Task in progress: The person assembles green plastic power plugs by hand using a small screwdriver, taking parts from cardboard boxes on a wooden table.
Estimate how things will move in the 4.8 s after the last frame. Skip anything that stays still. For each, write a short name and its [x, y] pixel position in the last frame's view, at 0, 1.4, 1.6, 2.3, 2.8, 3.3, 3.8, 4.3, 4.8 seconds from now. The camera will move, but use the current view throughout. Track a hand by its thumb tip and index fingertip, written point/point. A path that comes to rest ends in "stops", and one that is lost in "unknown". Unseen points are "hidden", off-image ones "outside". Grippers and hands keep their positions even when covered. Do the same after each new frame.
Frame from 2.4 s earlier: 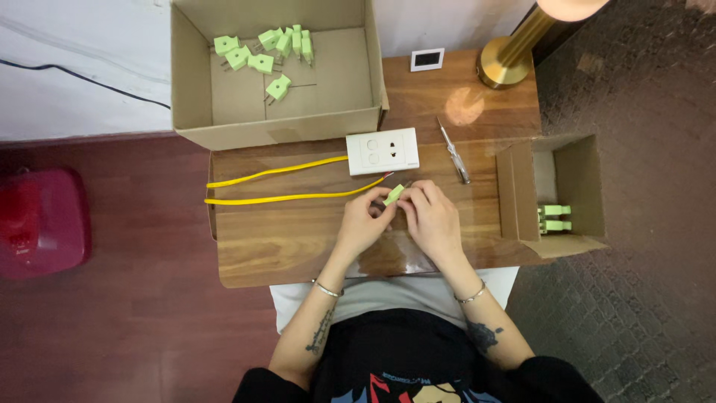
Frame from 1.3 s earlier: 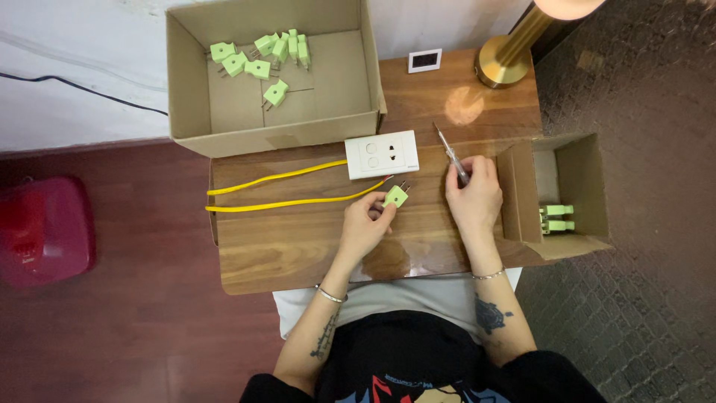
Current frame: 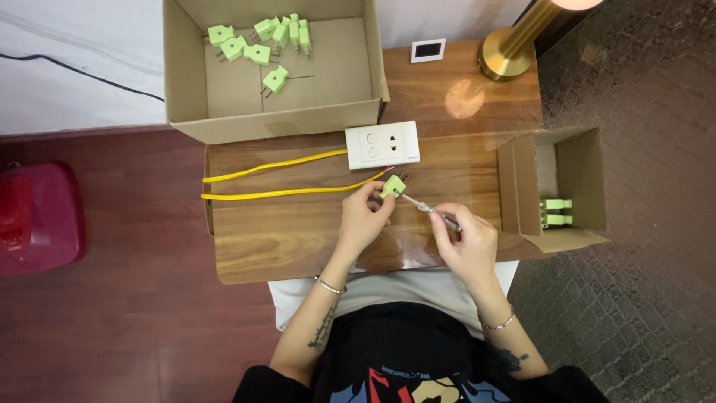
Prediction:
right hand: [435, 216]/[436, 212] [434, 209]/[435, 194] [430, 210]/[432, 192] [428, 217]/[424, 198] [427, 216]/[426, 199] [428, 212]/[429, 200] [428, 211]/[429, 202] [424, 222]/[424, 213] [423, 211]/[434, 214]

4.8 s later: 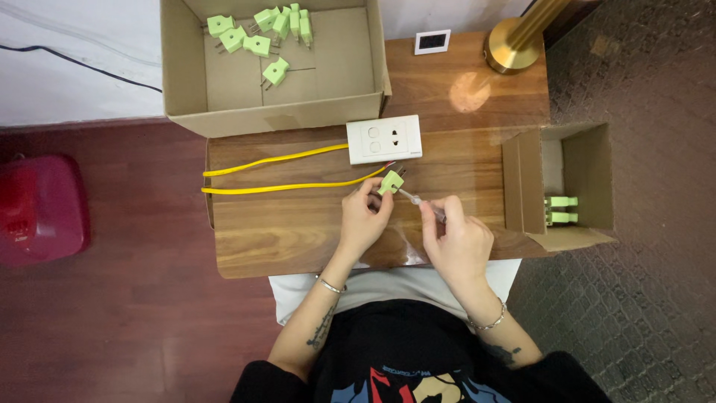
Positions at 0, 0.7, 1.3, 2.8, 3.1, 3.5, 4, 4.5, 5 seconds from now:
small clear-handled screwdriver: [422, 204] [425, 202] [425, 203] [427, 205] [425, 206] [423, 207] [420, 204] [422, 207] [456, 193]
right hand: [424, 208]/[435, 211] [431, 211]/[433, 203] [429, 213]/[431, 204] [433, 215]/[438, 196] [431, 214]/[435, 199] [424, 216]/[430, 212] [420, 208]/[437, 212] [422, 213]/[435, 214] [458, 202]/[469, 200]

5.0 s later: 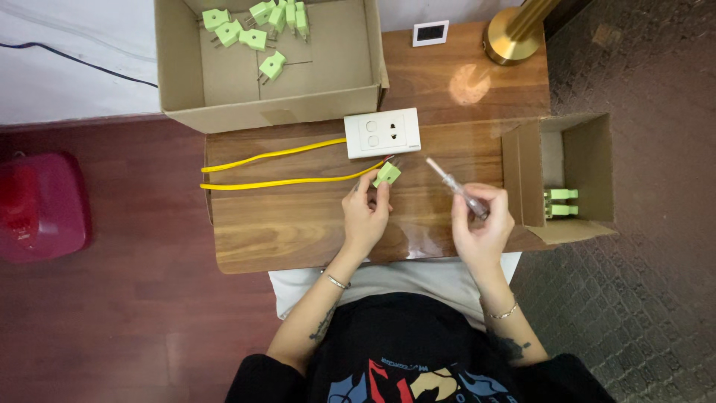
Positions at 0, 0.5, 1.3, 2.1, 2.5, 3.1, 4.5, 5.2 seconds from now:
green plastic power plug: [387, 175] [389, 177] [403, 182] hidden hidden hidden hidden hidden
small clear-handled screwdriver: [455, 186] [445, 152] [439, 151] stops
green plastic power plug: [272, 65] [272, 65] [272, 65] [272, 65] [272, 65] [272, 65] [279, 43] [400, 175]
left hand: [381, 184]/[381, 173] [384, 186]/[383, 176] [397, 183]/[400, 180] [550, 176]/[567, 178] [549, 184]/[550, 188] [556, 167]/[555, 161] [277, 58]/[274, 40] [394, 189]/[404, 162]
right hand: [457, 194]/[468, 192] [446, 164]/[457, 161] [462, 158]/[469, 148] [474, 153]/[478, 146] [474, 152]/[477, 145] [477, 152]/[482, 144] [474, 154]/[473, 149] [465, 157]/[464, 150]

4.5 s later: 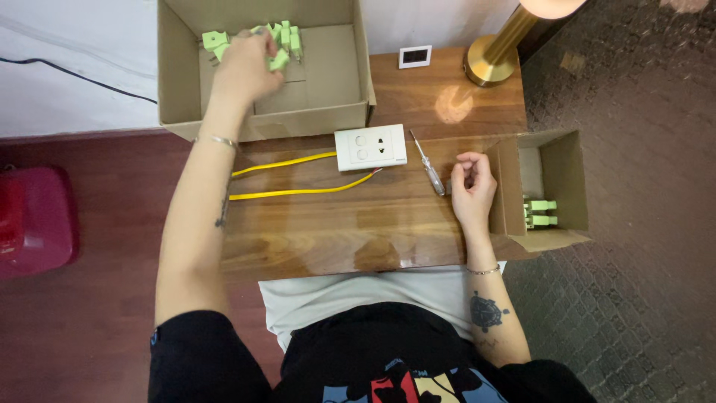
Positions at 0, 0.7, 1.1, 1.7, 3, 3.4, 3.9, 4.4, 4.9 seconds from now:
small clear-handled screwdriver: [427, 165] [427, 165] [427, 165] [427, 165] [428, 163] [429, 167] [435, 163] [448, 167] [433, 181]
green plastic power plug: [276, 62] [389, 186] [384, 194] [386, 195] [387, 193] stops
left hand: [274, 75]/[272, 60] [384, 199]/[393, 173] [381, 207]/[384, 184] [379, 211]/[395, 200] [390, 202]/[383, 187] [389, 203]/[383, 188] [390, 202]/[383, 187] [395, 200]/[387, 187] [396, 200]/[386, 186]
right hand: [459, 166]/[458, 161] [451, 170]/[450, 163] [450, 170]/[449, 163] [449, 170]/[447, 163] [425, 175]/[434, 167] [427, 177]/[438, 171] [435, 174]/[444, 168] [443, 173]/[453, 170] [425, 178]/[438, 175]

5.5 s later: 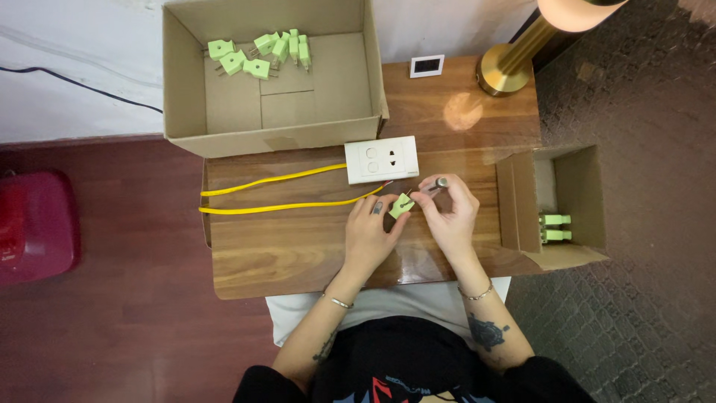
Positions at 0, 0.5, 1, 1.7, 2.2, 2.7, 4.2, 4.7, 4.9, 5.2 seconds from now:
small clear-handled screwdriver: [426, 190] [420, 191] [418, 198] [420, 199] [415, 200] stops
right hand: [409, 190]/[423, 189] [400, 191]/[414, 187] [399, 197]/[410, 193] [412, 204]/[403, 183] [403, 208]/[405, 198] [403, 204]/[404, 193] [404, 203]/[400, 197] [396, 211]/[401, 197] [412, 198]/[400, 195] [403, 208]/[400, 188]

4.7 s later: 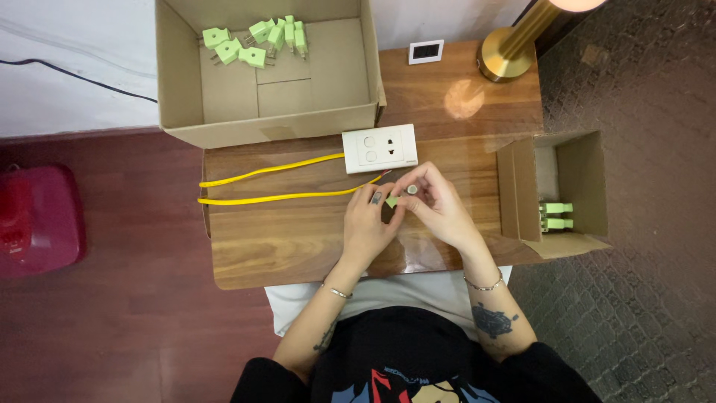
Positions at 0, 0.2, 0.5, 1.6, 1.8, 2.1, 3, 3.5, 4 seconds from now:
right hand: [394, 200]/[400, 185] [410, 187]/[399, 183] [402, 197]/[399, 177] [401, 196]/[401, 184] [411, 187]/[395, 182] [395, 205]/[400, 178] [394, 209]/[401, 182] [408, 189]/[393, 180] [398, 194]/[403, 182]

